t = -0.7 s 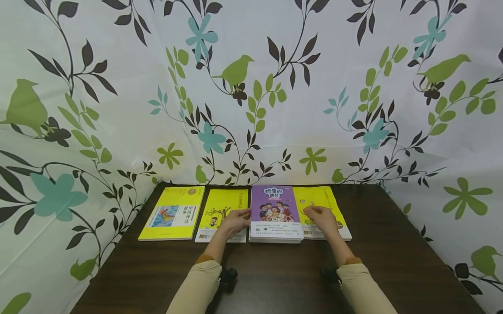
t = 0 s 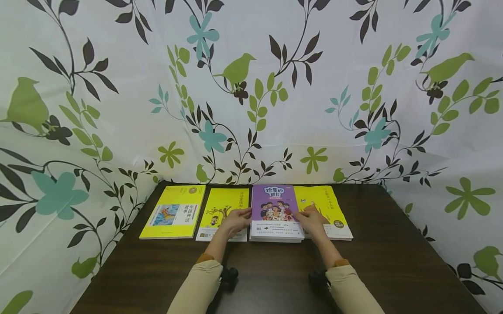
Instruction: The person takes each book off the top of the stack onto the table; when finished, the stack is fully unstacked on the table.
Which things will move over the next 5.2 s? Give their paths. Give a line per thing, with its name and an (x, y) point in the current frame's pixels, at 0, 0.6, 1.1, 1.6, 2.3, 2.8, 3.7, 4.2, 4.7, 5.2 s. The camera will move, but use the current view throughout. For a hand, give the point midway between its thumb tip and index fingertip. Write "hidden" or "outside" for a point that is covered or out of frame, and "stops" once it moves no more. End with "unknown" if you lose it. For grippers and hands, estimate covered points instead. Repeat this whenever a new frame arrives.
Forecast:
purple book with cartoon family: (276, 209) (276, 210) (281, 208) (284, 208) (294, 207) (302, 206) (319, 207) (330, 208) (342, 208) (353, 210)
right hand: (298, 216) (297, 218) (300, 215) (304, 211) (316, 212) (324, 211) (342, 211) (354, 212) (367, 213) (380, 214)

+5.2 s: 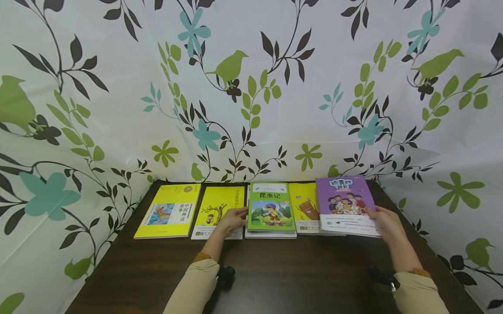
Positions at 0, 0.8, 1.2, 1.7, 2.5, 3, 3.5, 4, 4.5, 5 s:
purple book with cartoon family: (347, 206) (360, 211) (366, 213) (370, 213) (368, 212) (364, 212) (363, 213) stops
right hand: (374, 209) (390, 216) (395, 216) (399, 218) (399, 213) (394, 220) (393, 222) (384, 208) (350, 202) (324, 205)

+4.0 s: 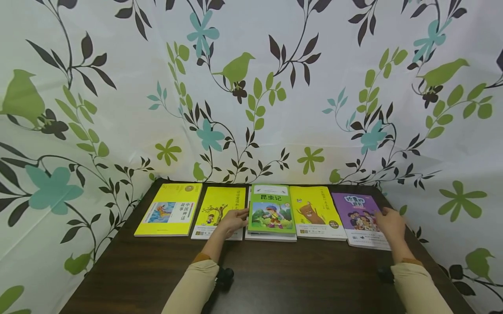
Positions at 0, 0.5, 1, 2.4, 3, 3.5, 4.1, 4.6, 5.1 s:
green book with cartoon child: (271, 208) (271, 208) (271, 208) (271, 208) (270, 209) (269, 209) (255, 204) (244, 197) (236, 196)
left hand: (246, 218) (247, 218) (246, 218) (247, 215) (247, 219) (244, 218) (233, 211) (219, 205) (208, 206)
right hand: (385, 214) (352, 206) (326, 209) (294, 219) (294, 221) stops

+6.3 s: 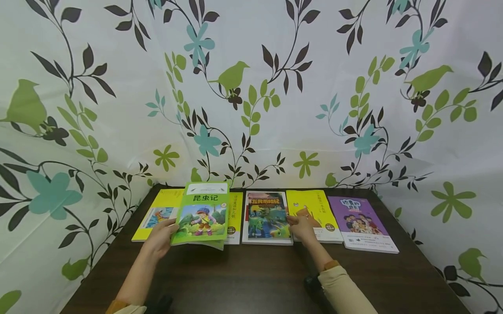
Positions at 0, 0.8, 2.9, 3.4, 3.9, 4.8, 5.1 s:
green book with cartoon child: (203, 213) (174, 235) hidden hidden (139, 281) stops
left hand: (173, 224) (140, 249) unknown

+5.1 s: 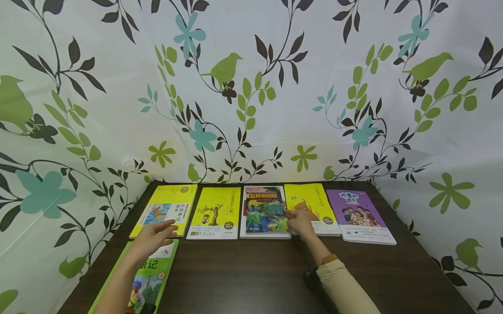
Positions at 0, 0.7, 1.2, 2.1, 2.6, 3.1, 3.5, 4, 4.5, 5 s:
dark adventure book with orange title: (266, 211) (266, 211) (266, 211) (266, 211) (265, 211) (261, 211) (256, 211) (250, 210) (244, 207) (235, 211)
left hand: (170, 228) (205, 211) (226, 212) (242, 221) (247, 221) (241, 218) (233, 219) (231, 214) (222, 212) (212, 216)

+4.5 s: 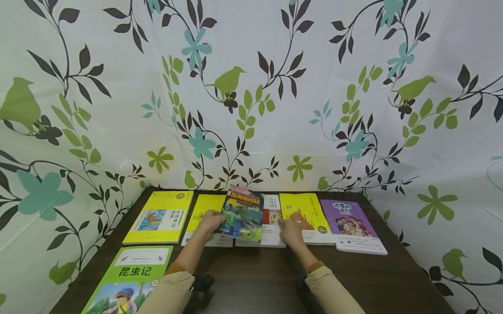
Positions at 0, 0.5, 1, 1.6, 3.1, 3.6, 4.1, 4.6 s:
dark adventure book with orange title: (241, 214) (232, 217) (223, 221) (212, 233) (192, 273) (192, 285) stops
left hand: (219, 219) (209, 222) (198, 229) (183, 243) (162, 286) (157, 302) (159, 305) (161, 302)

